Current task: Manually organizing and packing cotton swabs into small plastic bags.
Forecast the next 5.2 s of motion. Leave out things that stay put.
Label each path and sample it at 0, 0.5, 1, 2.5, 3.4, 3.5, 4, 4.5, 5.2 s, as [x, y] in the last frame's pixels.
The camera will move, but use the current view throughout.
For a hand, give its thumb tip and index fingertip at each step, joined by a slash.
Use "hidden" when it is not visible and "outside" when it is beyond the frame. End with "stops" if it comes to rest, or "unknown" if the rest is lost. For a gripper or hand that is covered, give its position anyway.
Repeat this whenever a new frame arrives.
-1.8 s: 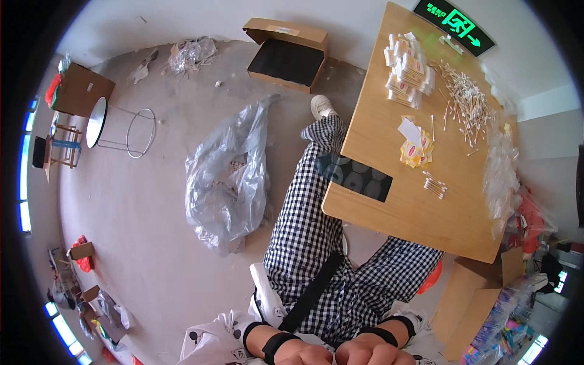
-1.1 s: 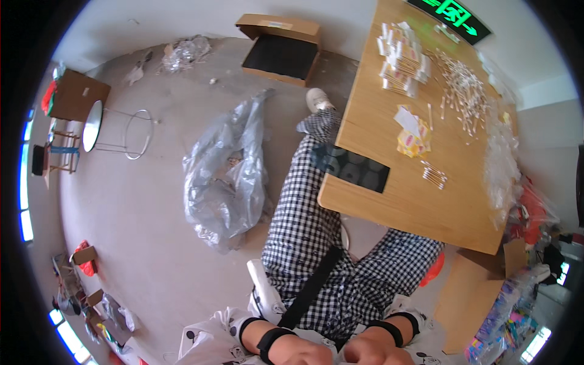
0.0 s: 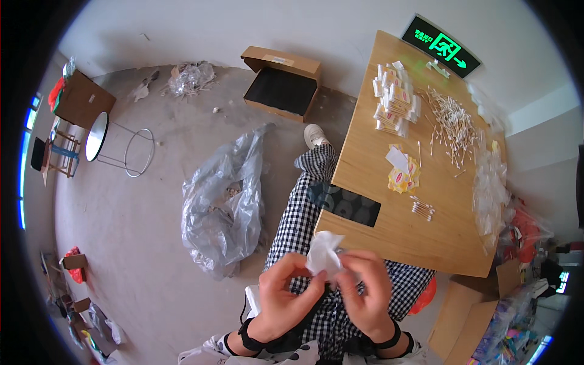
white paper tissue: [324, 255] [358, 322] hidden hidden hidden hidden hidden [336, 271] hidden
left hand: [311, 271]/[308, 269] [329, 333]/[327, 320] outside outside outside outside outside [320, 276]/[330, 252] outside
right hand: [338, 273]/[343, 260] [393, 288]/[398, 262] [389, 285]/[383, 270] [374, 285]/[375, 269] [366, 286]/[369, 270] [365, 287]/[367, 270] unknown

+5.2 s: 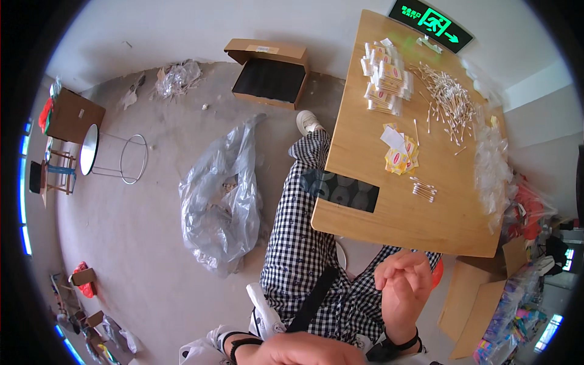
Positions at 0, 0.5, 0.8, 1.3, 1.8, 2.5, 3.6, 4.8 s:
white paper tissue: hidden hidden hidden [344, 363] hidden hidden [251, 218] [296, 196]
left hand: outside outside outside outside outside outside [247, 225]/[249, 214] [289, 206]/[297, 199]
right hand: [395, 279]/[395, 265] [385, 282]/[387, 268] [384, 281]/[387, 265] [381, 281]/[386, 265] [378, 280]/[386, 265] [376, 278]/[383, 266] [372, 270]/[379, 257] [389, 239]/[392, 230]

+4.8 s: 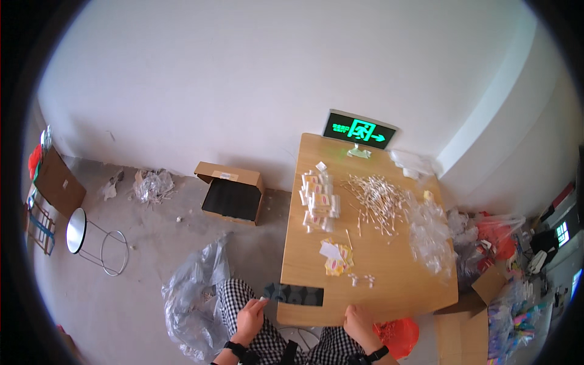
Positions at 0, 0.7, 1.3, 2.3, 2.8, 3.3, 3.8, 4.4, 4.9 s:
white paper tissue: [264, 299] [245, 309] hidden hidden hidden hidden hidden hidden hidden
left hand: [260, 307]/[265, 302] [246, 317]/[249, 309] outside unknown
right hand: [347, 320]/[348, 312] [348, 325]/[349, 319] [370, 321]/[371, 322] outside outside [341, 321]/[341, 324] [291, 237]/[297, 242] [178, 177]/[180, 185] [145, 178]/[146, 185]

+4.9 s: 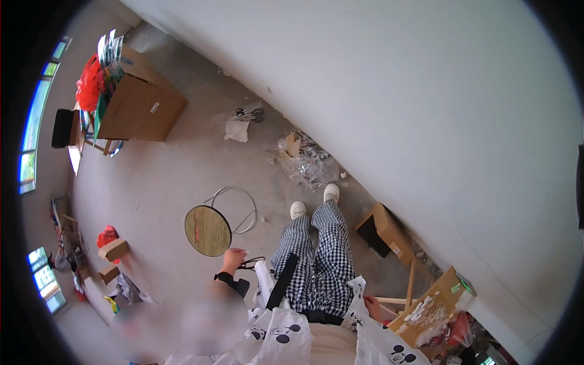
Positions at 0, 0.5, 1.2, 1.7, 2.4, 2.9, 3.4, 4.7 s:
left hand: [246, 253]/[245, 254] [253, 262]/[252, 263] [284, 212]/[281, 209] [300, 212]/[299, 213] [237, 196]/[239, 199] [266, 180]/[271, 183] [431, 122]/[442, 129] [430, 119]/[436, 131]
right hand: [363, 299]/[360, 298] [359, 316]/[357, 315] [361, 322]/[360, 320] [343, 327]/[342, 326] [285, 330]/[281, 328] [279, 290]/[277, 288] [293, 255]/[292, 255] [299, 256]/[302, 255]

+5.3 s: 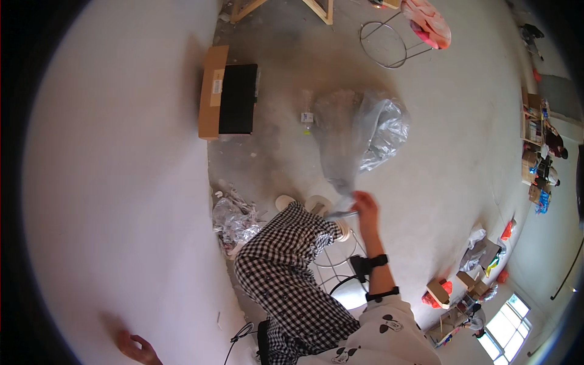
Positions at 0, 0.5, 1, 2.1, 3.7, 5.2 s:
large translucent gray plastic bag: [359, 135] [382, 135] [402, 101] hidden [395, 53] [395, 53]
left hand: [126, 337]/[122, 331] [145, 319]/[134, 310] [216, 257]/[218, 251] [328, 61]/[333, 75] [432, 31]/[430, 32] [427, 48]/[424, 49]
right hand: [352, 201]/[351, 195] [403, 245]/[403, 241] [394, 228]/[395, 220] [446, 151]/[443, 153] unknown

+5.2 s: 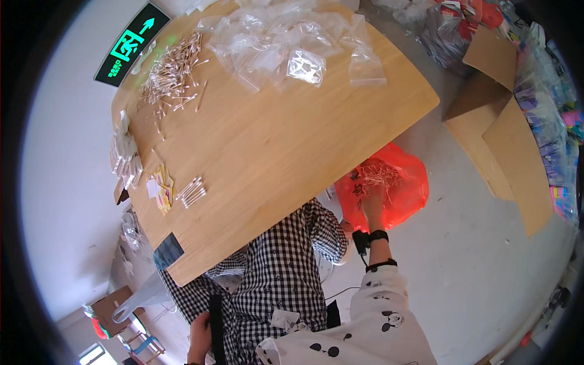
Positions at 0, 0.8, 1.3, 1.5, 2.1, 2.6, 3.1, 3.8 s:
left hand: [210, 323]/[211, 320] [245, 255]/[238, 206] [240, 273]/[230, 216] [239, 272]/[231, 214] [246, 255]/[238, 203] [226, 305]/[218, 284] [188, 277]/[183, 269] [146, 210]/[143, 199]
right hand: [363, 197]/[364, 185] [323, 210]/[325, 197] [315, 213]/[316, 197] [317, 213]/[318, 197] [359, 213]/[356, 199] [346, 219]/[343, 213] [268, 215]/[266, 208] [221, 179]/[223, 178]

